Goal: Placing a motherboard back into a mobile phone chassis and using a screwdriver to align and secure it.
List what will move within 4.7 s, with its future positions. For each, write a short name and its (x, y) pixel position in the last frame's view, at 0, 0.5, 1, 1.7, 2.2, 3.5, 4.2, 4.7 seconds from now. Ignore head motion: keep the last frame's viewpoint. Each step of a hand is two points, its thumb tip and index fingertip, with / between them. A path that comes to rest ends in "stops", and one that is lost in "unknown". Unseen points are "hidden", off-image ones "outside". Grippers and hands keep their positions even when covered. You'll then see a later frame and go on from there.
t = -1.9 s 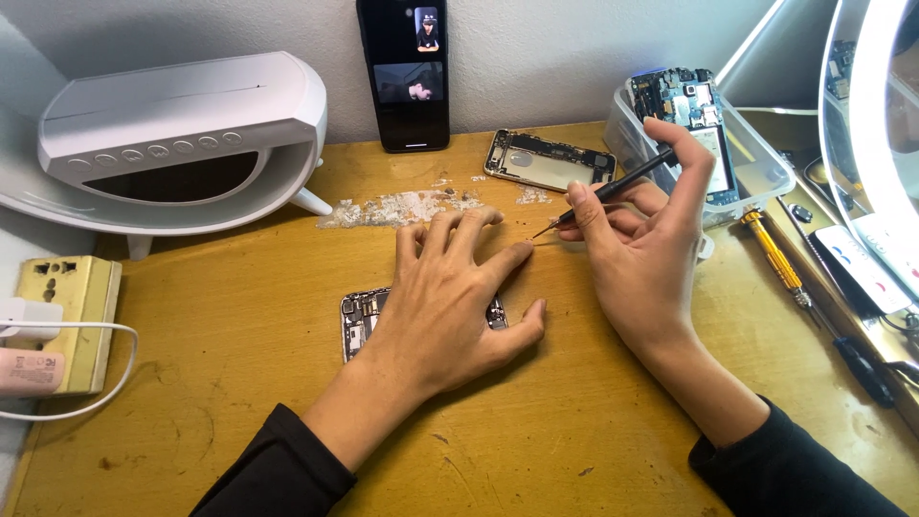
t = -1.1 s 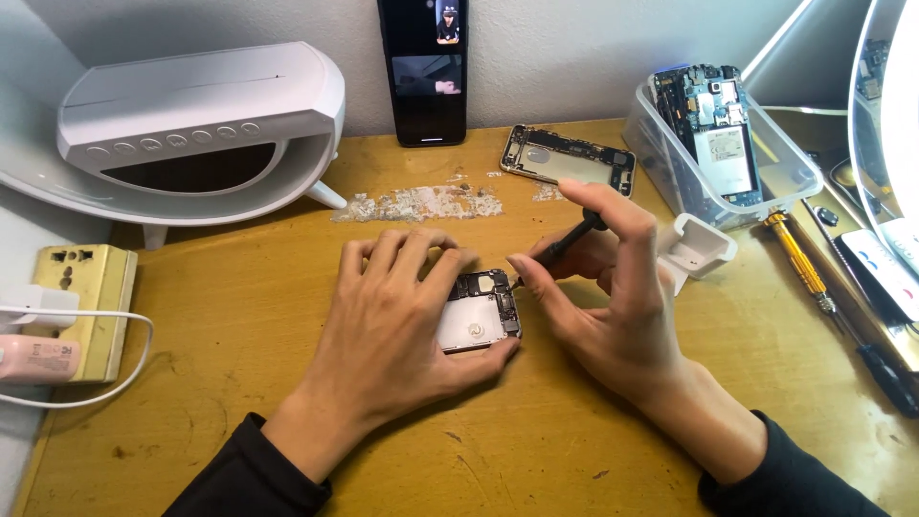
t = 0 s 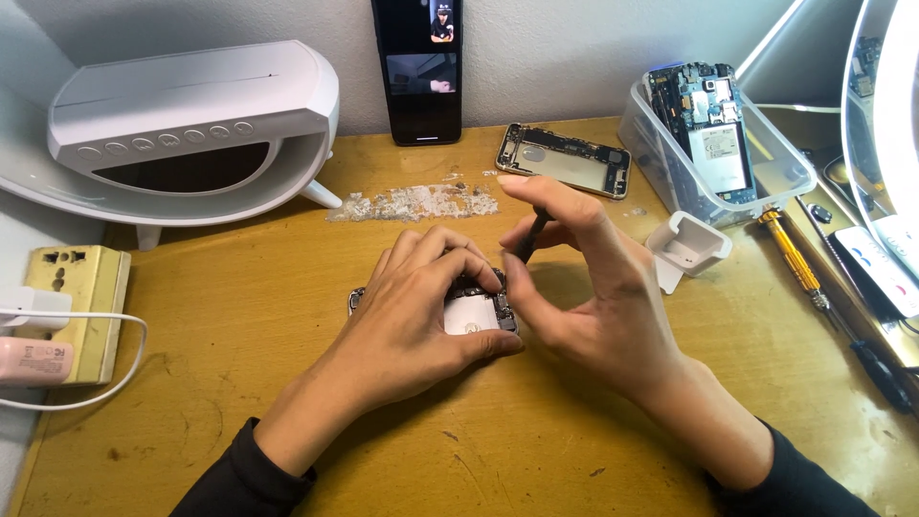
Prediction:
black precision screwdriver: (526, 248) (526, 253) (516, 254) (527, 254) (542, 244) (616, 196) stops
left hand: (519, 349)/(492, 295) (516, 346)/(489, 294) (516, 346)/(494, 293) (517, 349)/(492, 295) (515, 349)/(491, 292) (557, 335)/(531, 257) (557, 339)/(553, 245) (555, 339)/(556, 241)
right hand: (508, 257)/(512, 185) (491, 269)/(526, 184) (515, 268)/(500, 189) (501, 269)/(525, 187) (513, 257)/(550, 173) (583, 193)/(643, 130) (590, 188)/(647, 130) (591, 187)/(646, 132)

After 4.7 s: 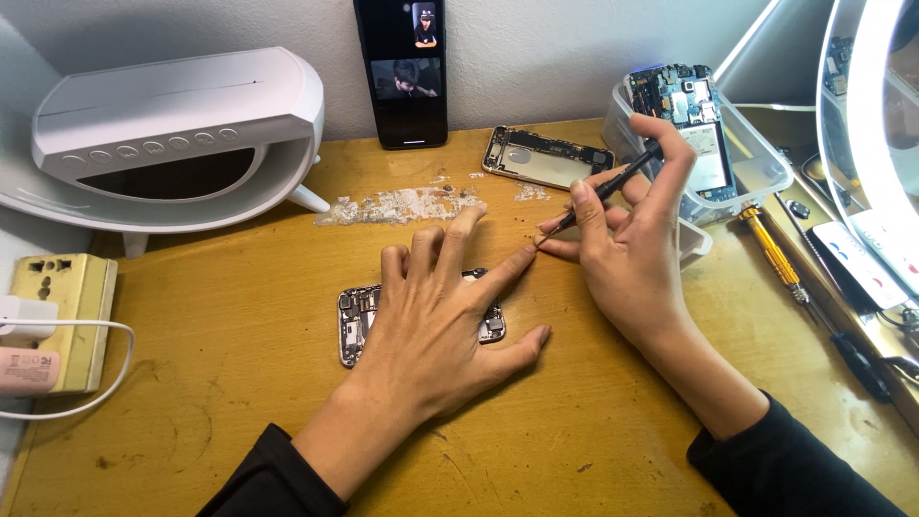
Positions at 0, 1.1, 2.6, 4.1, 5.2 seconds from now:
black precision screwdriver: (600, 194) (600, 194) (541, 254) (507, 282) (515, 265)
left hand: (542, 338)/(541, 241) (540, 335)/(539, 239) (504, 336)/(459, 270) (504, 335)/(464, 289) (506, 335)/(460, 287)
right hand: (573, 187)/(625, 133) (575, 186)/(625, 135) (506, 272)/(549, 194) (480, 294)/(509, 239) (488, 279)/(520, 198)

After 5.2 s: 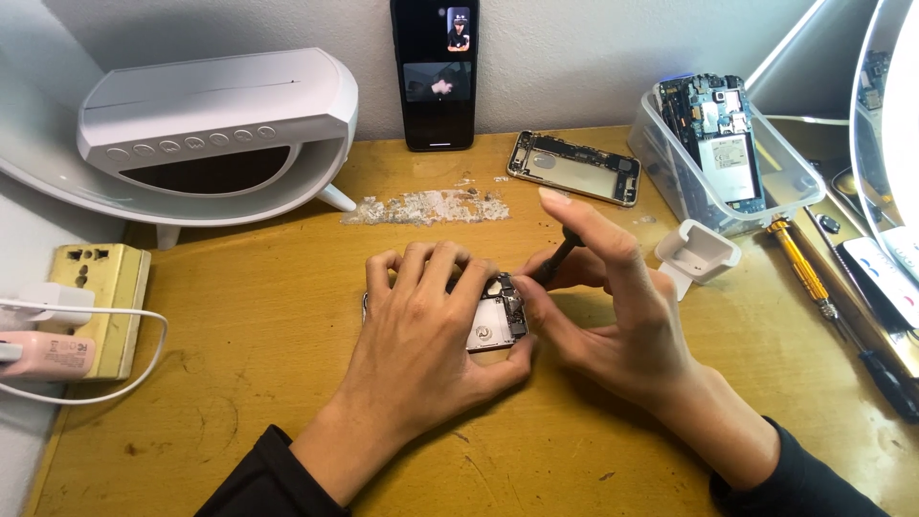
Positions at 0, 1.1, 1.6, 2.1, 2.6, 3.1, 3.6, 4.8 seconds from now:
black precision screwdriver: (546, 270) (543, 276) (597, 231) (634, 210) (633, 210) (635, 211) (649, 206) (661, 200)
left hand: (532, 339)/(486, 290) (534, 338)/(488, 294) (533, 341)/(505, 288) (549, 391)/(554, 271) (554, 385)/(562, 264) (557, 377)/(570, 252) (557, 384)/(565, 280) (581, 375)/(578, 258)
right hand: (516, 283)/(555, 203) (518, 292)/(553, 214) (561, 235)/(625, 162) (603, 202)/(667, 146) (604, 202)/(667, 147) (603, 200)/(665, 149) (620, 201)/(688, 141) (637, 187)/(706, 133)

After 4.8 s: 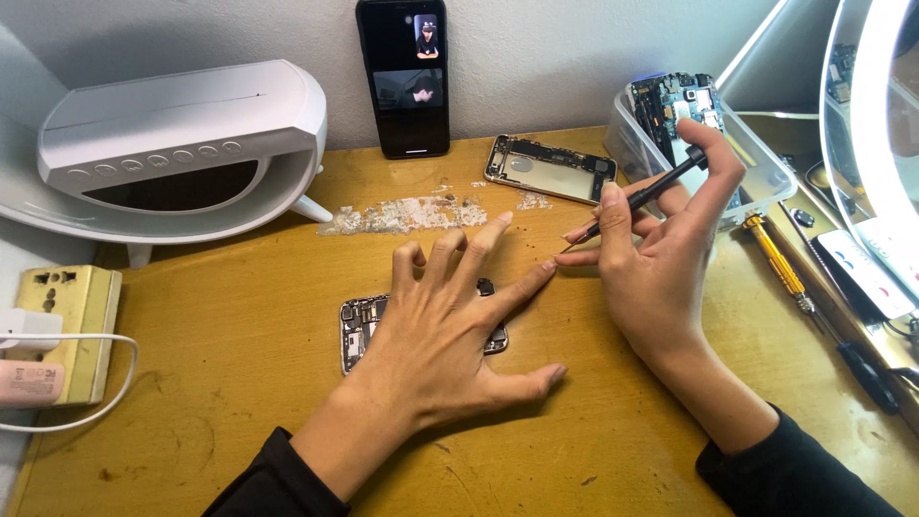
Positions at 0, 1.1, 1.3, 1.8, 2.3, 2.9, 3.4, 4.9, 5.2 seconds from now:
black precision screwdriver: (632, 201) (631, 201) (630, 203) (629, 203) (630, 203) (627, 204) (617, 209) stops
left hand: (560, 380)/(553, 262) (543, 359)/(510, 283) (536, 355)/(511, 285) (543, 366)/(536, 277) (544, 362)/(541, 269) (536, 351)/(505, 287) (513, 373)/(487, 297) (559, 362)/(541, 271) (558, 358)/(542, 270)
right hand: (608, 189)/(672, 133) (602, 191)/(667, 136) (602, 192)/(663, 137) (600, 194)/(663, 134) (600, 195)/(662, 136) (597, 194)/(662, 136) (587, 198)/(650, 140) (581, 198)/(640, 143) (583, 198)/(641, 142)

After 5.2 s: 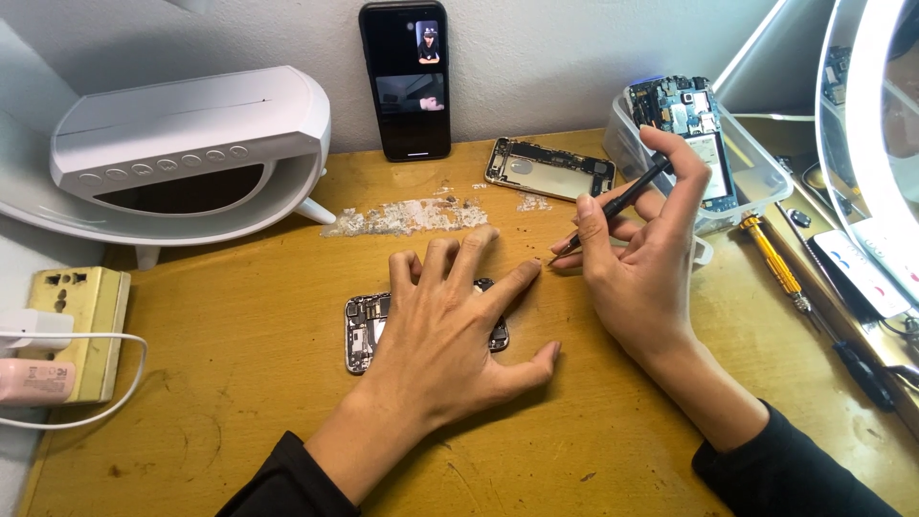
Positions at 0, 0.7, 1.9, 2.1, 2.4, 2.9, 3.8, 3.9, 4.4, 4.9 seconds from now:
black precision screwdriver: (610, 210) (617, 207) (618, 207) (618, 206) (615, 207) (615, 208) (615, 208) (613, 208) (616, 207) (551, 263)
left hand: (557, 357)/(540, 270) (557, 354)/(541, 269) (559, 352)/(545, 268) (559, 353)/(539, 270) (548, 353)/(528, 271) (560, 355)/(543, 271) (558, 348)/(542, 270) (558, 347)/(543, 268) (560, 354)/(542, 275) (492, 369)/(462, 272)
right hand: (581, 199)/(636, 145) (585, 196)/(644, 144) (584, 198)/(645, 144) (585, 195)/(645, 143) (586, 196)/(642, 144) (585, 197)/(642, 143) (583, 197)/(641, 144) (584, 195)/(642, 142) (585, 197)/(642, 145) (516, 270)/(582, 192)

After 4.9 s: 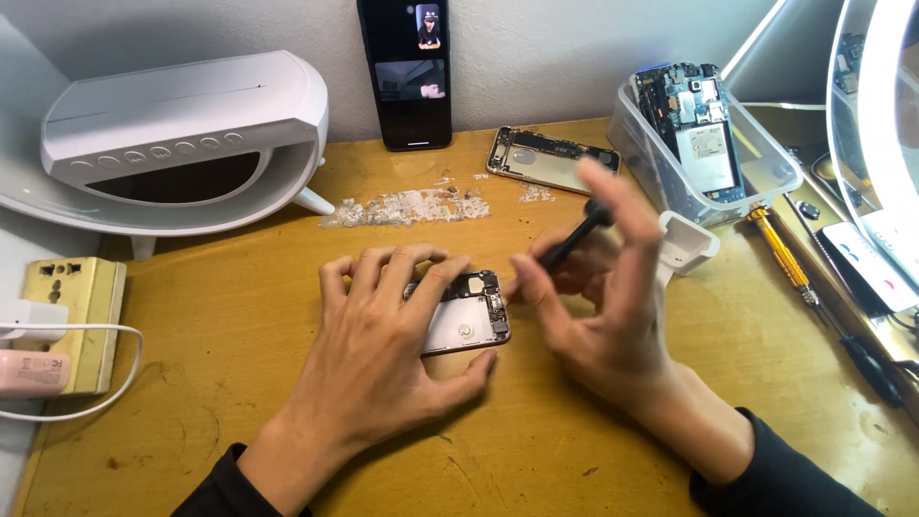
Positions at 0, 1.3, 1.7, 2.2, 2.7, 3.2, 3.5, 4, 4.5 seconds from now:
black precision screwdriver: (554, 256) (510, 294) (513, 286) (518, 282) (538, 264) (581, 224) stops
left hand: (493, 363)/(463, 265) (485, 348)/(466, 280) (487, 350)/(464, 277) (486, 347)/(464, 281) (484, 352)/(464, 280) (506, 380)/(500, 287) (521, 384)/(519, 288) stops
right hand: (519, 262)/(587, 181) (481, 307)/(502, 243) (485, 297)/(509, 235) (493, 296)/(509, 227) (501, 288)/(553, 201) (543, 225)/(605, 150) (547, 220)/(607, 149) stops

